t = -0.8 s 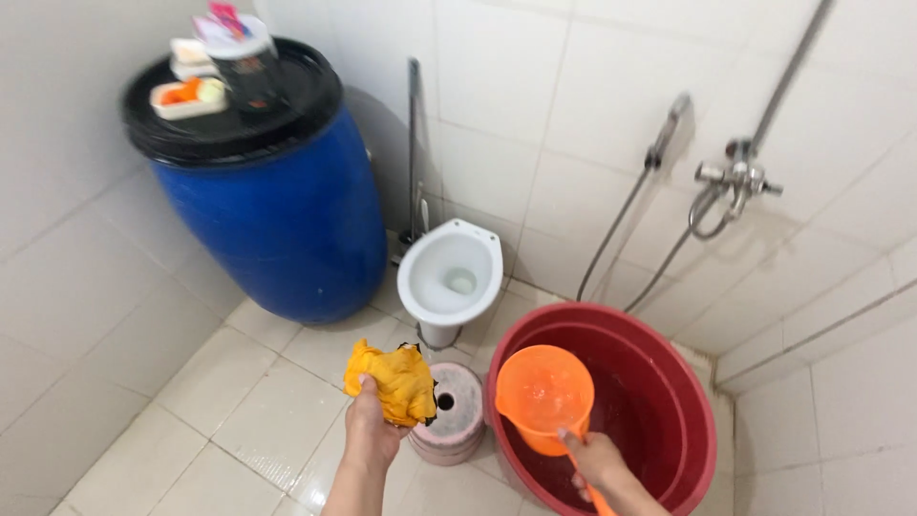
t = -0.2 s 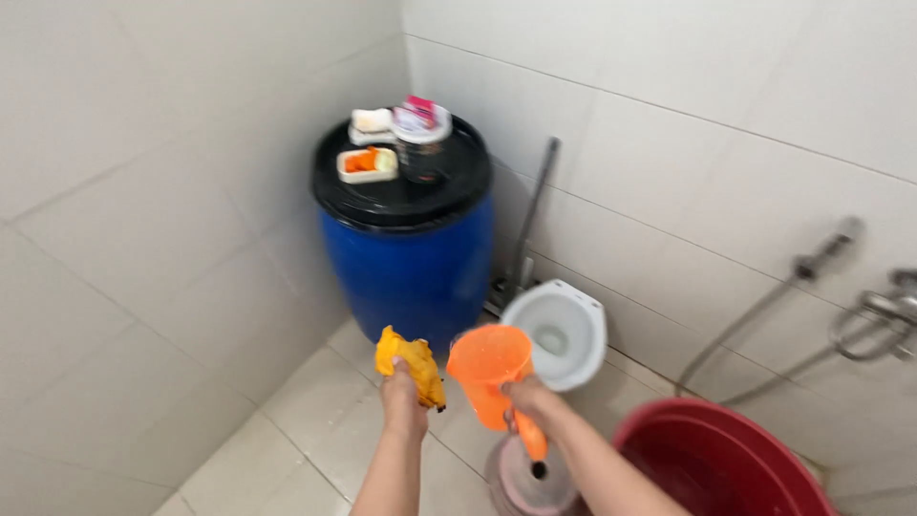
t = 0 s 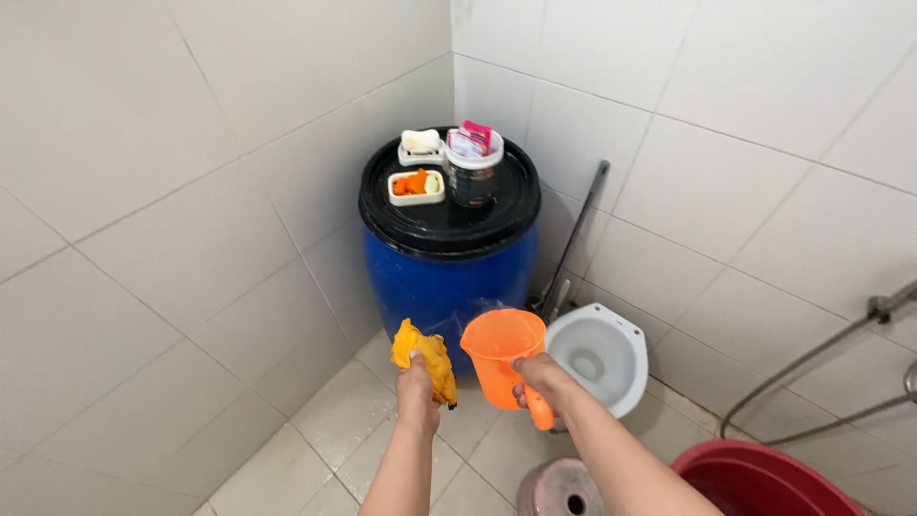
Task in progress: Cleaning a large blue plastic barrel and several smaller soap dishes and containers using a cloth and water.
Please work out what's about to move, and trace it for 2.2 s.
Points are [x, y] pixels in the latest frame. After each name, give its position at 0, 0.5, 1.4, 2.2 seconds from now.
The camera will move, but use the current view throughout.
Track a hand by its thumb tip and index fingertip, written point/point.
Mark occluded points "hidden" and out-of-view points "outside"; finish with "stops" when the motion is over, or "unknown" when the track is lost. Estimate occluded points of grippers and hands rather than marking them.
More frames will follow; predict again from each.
yellow cloth: [424, 360] [398, 353] [293, 330] [301, 350]
orange plastic water dipper: [504, 355] [482, 388] [347, 319] [316, 300]
left hand: [411, 352]/[421, 351] [389, 347]/[394, 344] [271, 315]/[288, 322] [297, 318]/[303, 337]
right hand: [513, 360]/[509, 364] [490, 391]/[488, 397] [358, 329]/[359, 338] [323, 350]/[343, 356]

